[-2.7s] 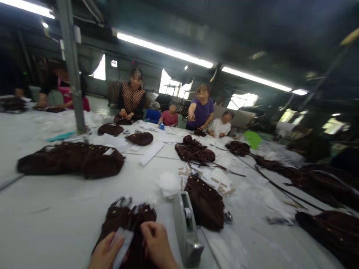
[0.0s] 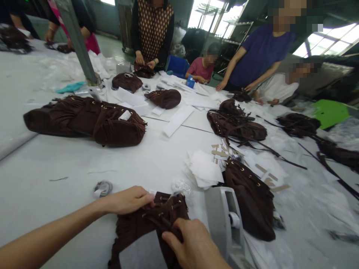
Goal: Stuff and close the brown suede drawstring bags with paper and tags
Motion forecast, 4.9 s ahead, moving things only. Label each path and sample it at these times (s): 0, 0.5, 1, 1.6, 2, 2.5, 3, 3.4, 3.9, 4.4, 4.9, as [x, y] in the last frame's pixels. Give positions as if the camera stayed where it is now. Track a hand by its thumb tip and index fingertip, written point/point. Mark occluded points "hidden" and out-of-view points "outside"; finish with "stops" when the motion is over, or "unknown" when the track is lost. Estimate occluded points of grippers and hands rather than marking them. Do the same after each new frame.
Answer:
brown suede drawstring bag: [150, 235] [159, 235] [157, 234] [155, 231] [157, 238] [160, 235] [158, 237] [155, 241] [159, 229] [152, 255] [151, 255]
plastic-wrapped coiled strap: [178, 210] [178, 210] [178, 205] [175, 202] [182, 209] [177, 210] [171, 204] [168, 205] [173, 197] stops
left hand: [157, 194]/[152, 209] [178, 193]/[174, 196] [147, 202]/[147, 200] [174, 205]/[176, 200] [177, 208]/[176, 207] [170, 198]/[169, 201] [170, 211]/[169, 204] [161, 224]/[156, 224] [157, 213]/[157, 210] [177, 214]/[166, 217] [169, 201]/[161, 205]
right hand: [167, 229]/[171, 235] [190, 218]/[183, 221] [191, 211]/[185, 219] [176, 205]/[179, 189] [192, 212]/[192, 218] [196, 222]/[191, 196] [194, 209]/[176, 200] [182, 221]/[178, 220] [182, 207]/[182, 206] [168, 222]/[169, 250] [160, 228]/[150, 235]

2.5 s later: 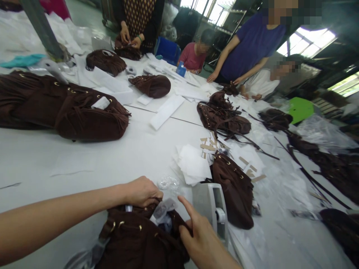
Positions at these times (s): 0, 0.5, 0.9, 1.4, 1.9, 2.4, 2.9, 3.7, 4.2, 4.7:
brown suede drawstring bag: [143, 243] [138, 257] [136, 254] [142, 238] outside outside outside [140, 260] [137, 265] outside
plastic-wrapped coiled strap: [163, 211] [157, 209] [153, 206] [161, 195] stops
left hand: [156, 199]/[155, 202] [154, 223]/[153, 211] [144, 233]/[139, 232] [140, 220]/[141, 215] [162, 225]/[150, 224] [153, 210]/[145, 211] [151, 236]/[148, 247] [131, 214]/[131, 227] [128, 210]/[125, 214] [147, 214]/[136, 229]
right hand: [183, 225]/[179, 196] [182, 215]/[162, 208] [169, 226]/[164, 224] [169, 209]/[169, 207] [152, 233]/[153, 264] [142, 240]/[132, 244] [150, 250]/[149, 266] [165, 195]/[167, 203] [174, 214]/[166, 230] [141, 230]/[134, 239]

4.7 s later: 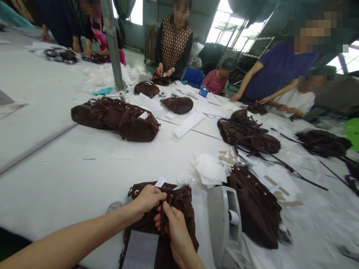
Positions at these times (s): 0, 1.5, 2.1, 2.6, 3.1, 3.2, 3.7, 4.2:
brown suede drawstring bag: [159, 230] [164, 220] [161, 217] [162, 215] [164, 221] [164, 221] [165, 217] [165, 211]
plastic-wrapped coiled strap: [178, 192] [178, 192] [178, 192] [178, 192] [178, 192] [178, 192] [178, 192] [178, 200]
left hand: [170, 191]/[161, 201] [174, 208]/[164, 218] [170, 199]/[165, 201] [168, 177]/[161, 184] [175, 210]/[172, 207] [177, 210]/[172, 211] [176, 194]/[170, 188] [165, 212]/[158, 207]
right hand: [165, 199]/[158, 208] [190, 201]/[190, 189] [176, 198]/[174, 198] [179, 196]/[176, 195] [180, 200]/[177, 196] [180, 201]/[178, 196] [180, 202]/[177, 199] [186, 207]/[182, 198]

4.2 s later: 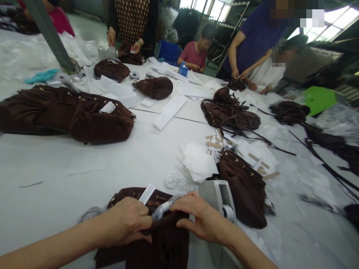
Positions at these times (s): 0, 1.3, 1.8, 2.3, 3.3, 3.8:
brown suede drawstring bag: [149, 238] [146, 249] [149, 251] [151, 254] [151, 242] [148, 266]
left hand: [150, 238]/[141, 230] [150, 209]/[152, 209] unknown
right hand: [176, 225]/[170, 213] [162, 225]/[162, 218] unknown

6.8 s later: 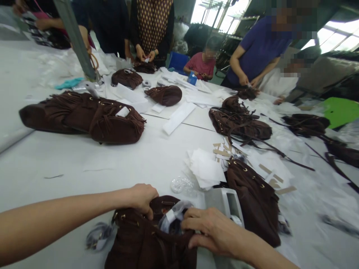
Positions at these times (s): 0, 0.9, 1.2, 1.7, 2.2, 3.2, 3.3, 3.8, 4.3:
brown suede drawstring bag: [151, 243] [150, 254] [149, 262] outside outside outside outside outside outside
left hand: [152, 222]/[154, 209] [155, 212]/[146, 212] [156, 209]/[154, 209] [168, 232]/[161, 240] [164, 255]/[160, 246] [168, 255]/[160, 256] [168, 256]/[160, 257] [169, 255]/[160, 256] [159, 262]/[162, 246]
right hand: [192, 241]/[188, 234] [185, 212]/[189, 220] [187, 225]/[186, 232] [166, 254]/[166, 267] [170, 249]/[167, 266] [174, 233]/[174, 217] [174, 231]/[173, 215] [180, 226]/[177, 217] [159, 254]/[159, 248]

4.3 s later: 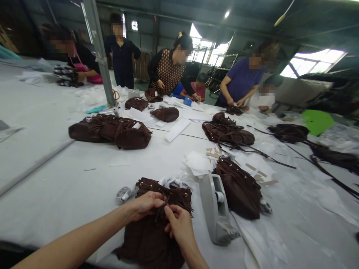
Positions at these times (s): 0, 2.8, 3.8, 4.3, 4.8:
brown suede drawstring bag: [155, 228] [158, 216] [147, 194] [155, 214] [158, 222]
left hand: [165, 204]/[167, 201] [148, 196]/[150, 186] [138, 203]/[140, 194] [131, 214]/[128, 208] [116, 219]/[120, 216]
right hand: [165, 205]/[165, 209] [184, 195]/[180, 182] unknown

